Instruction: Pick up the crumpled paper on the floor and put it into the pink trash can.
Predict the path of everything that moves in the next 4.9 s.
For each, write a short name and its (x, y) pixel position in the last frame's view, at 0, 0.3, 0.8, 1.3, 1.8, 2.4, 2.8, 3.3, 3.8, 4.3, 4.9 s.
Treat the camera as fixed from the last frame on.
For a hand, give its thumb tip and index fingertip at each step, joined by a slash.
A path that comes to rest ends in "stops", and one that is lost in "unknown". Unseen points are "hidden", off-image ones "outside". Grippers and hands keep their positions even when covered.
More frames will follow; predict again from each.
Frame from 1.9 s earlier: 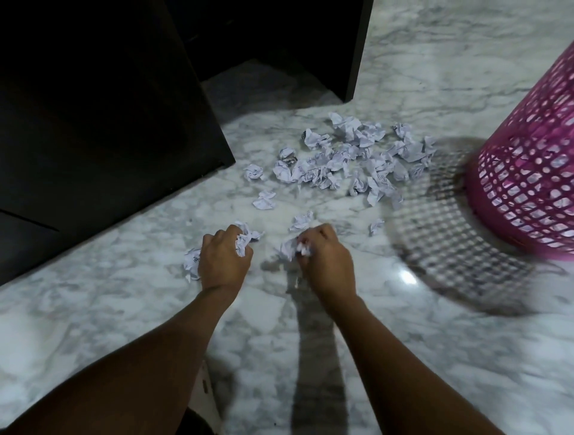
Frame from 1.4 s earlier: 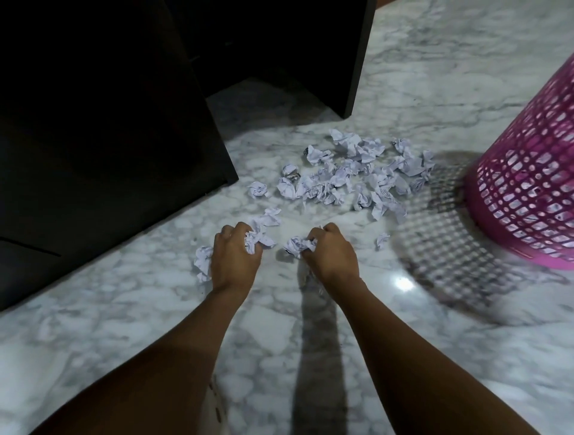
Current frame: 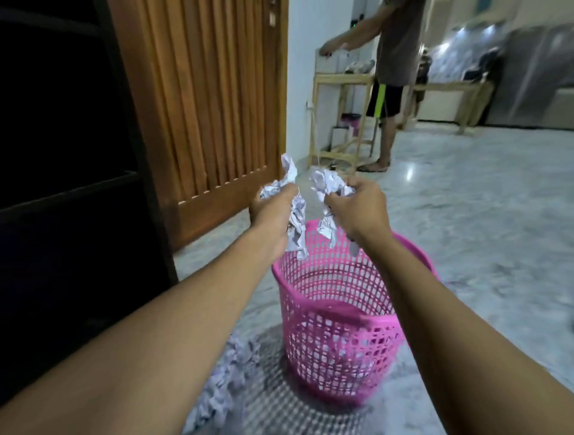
handful of crumpled white paper: (289, 203) (328, 248) hidden hidden hidden hidden hidden hidden hidden hidden hidden
handful of crumpled white paper: (329, 195) (367, 242) hidden hidden hidden hidden hidden hidden hidden hidden hidden
handful of crumpled white paper: (205, 408) (205, 408) (205, 408) (205, 408) (205, 408) (205, 408) (80, 425) (108, 413) (110, 411) (96, 401) outside
handful of crumpled white paper: (224, 375) (224, 375) (224, 375) (224, 375) (224, 375) (224, 375) (224, 375) (204, 367) (199, 376) (208, 393) (196, 390)
left hand: (303, 184)/(291, 181) (338, 233)/(324, 226) (312, 266)/(308, 264) (160, 423)/(132, 402) outside outside/(113, 408) (159, 418)/(141, 406) (173, 418)/(156, 408) (162, 429)/(157, 422) (160, 404)/(151, 395) outside
right hand: (330, 196)/(331, 200) (364, 238)/(364, 238) (340, 246)/(339, 243) (200, 397)/(205, 376) outside (186, 410)/(207, 375) (196, 423)/(202, 418) (186, 361)/(191, 343) (167, 391)/(181, 371) (187, 401)/(190, 382) (178, 396)/(180, 378)

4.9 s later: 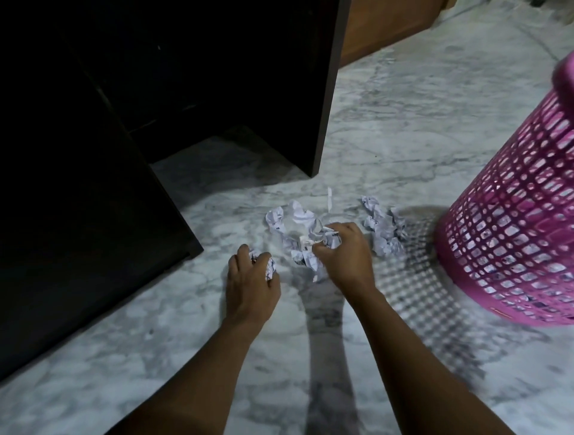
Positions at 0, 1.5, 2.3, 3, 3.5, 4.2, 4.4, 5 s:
handful of crumpled white paper: (265, 265) (277, 226) (275, 264) (287, 254) (443, 46) hidden hidden hidden
handful of crumpled white paper: (318, 242) (327, 231) (323, 267) (350, 237) outside hidden hidden hidden
left hand: (269, 281)/(267, 264) (278, 226)/(276, 226) (280, 273)/(279, 253) (293, 259)/(291, 253) (488, 55)/(478, 63) outside outside (335, 302)/(317, 247)
right hand: (318, 244)/(320, 227) (325, 235)/(328, 222) (330, 289)/(331, 274) (348, 247)/(349, 242) outside outside outside (391, 253)/(395, 229)

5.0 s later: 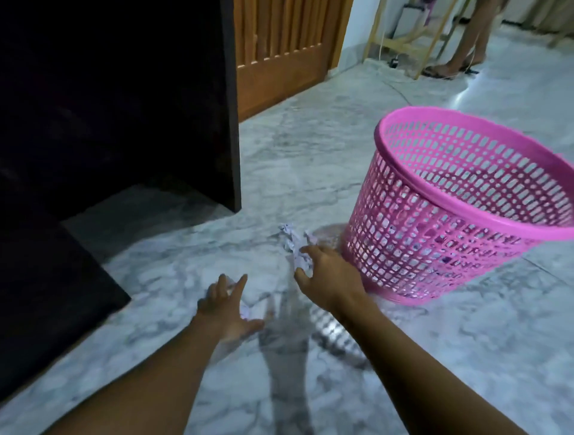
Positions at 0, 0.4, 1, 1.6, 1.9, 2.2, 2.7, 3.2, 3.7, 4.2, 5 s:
handful of crumpled white paper: (300, 248) (300, 248) (291, 257) (317, 263) (325, 259) (318, 265) (309, 251) (308, 213) (462, 145) hidden hidden
left hand: (266, 321)/(246, 274) (253, 290)/(245, 295) (249, 281)/(246, 287) (288, 226)/(284, 215) (285, 223)/(282, 235) (317, 249)/(332, 253) (308, 228)/(325, 239) (303, 194)/(317, 195) (467, 101)/(473, 121) (478, 158)/(448, 177) (376, 387)/(373, 382)
right hand: (298, 267)/(301, 247) (287, 262)/(310, 237) (285, 255)/(285, 252) (309, 257)/(312, 247) (318, 253)/(315, 244) (319, 244)/(315, 240) (309, 238)/(318, 214) (331, 146)/(321, 149) (516, 197)/(538, 177) (550, 204)/(560, 194) (531, 205)/(538, 205)

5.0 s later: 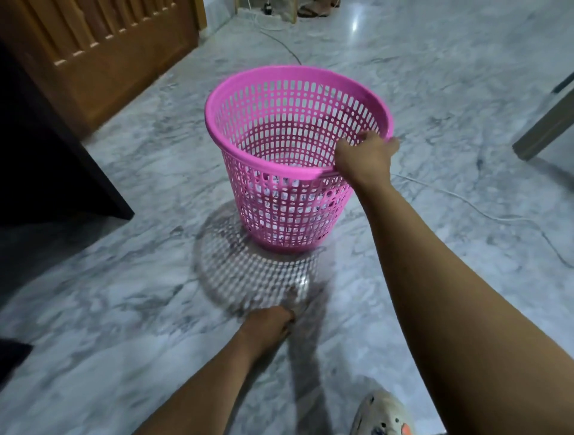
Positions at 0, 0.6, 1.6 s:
pink plastic mesh trash can: (294, 160) (296, 163) (144, 212)
left hand: (288, 325)/(288, 322) (297, 124)/(299, 118) outside
right hand: (344, 144)/(357, 141) (351, 150)/(360, 132) (215, 132)/(218, 122)

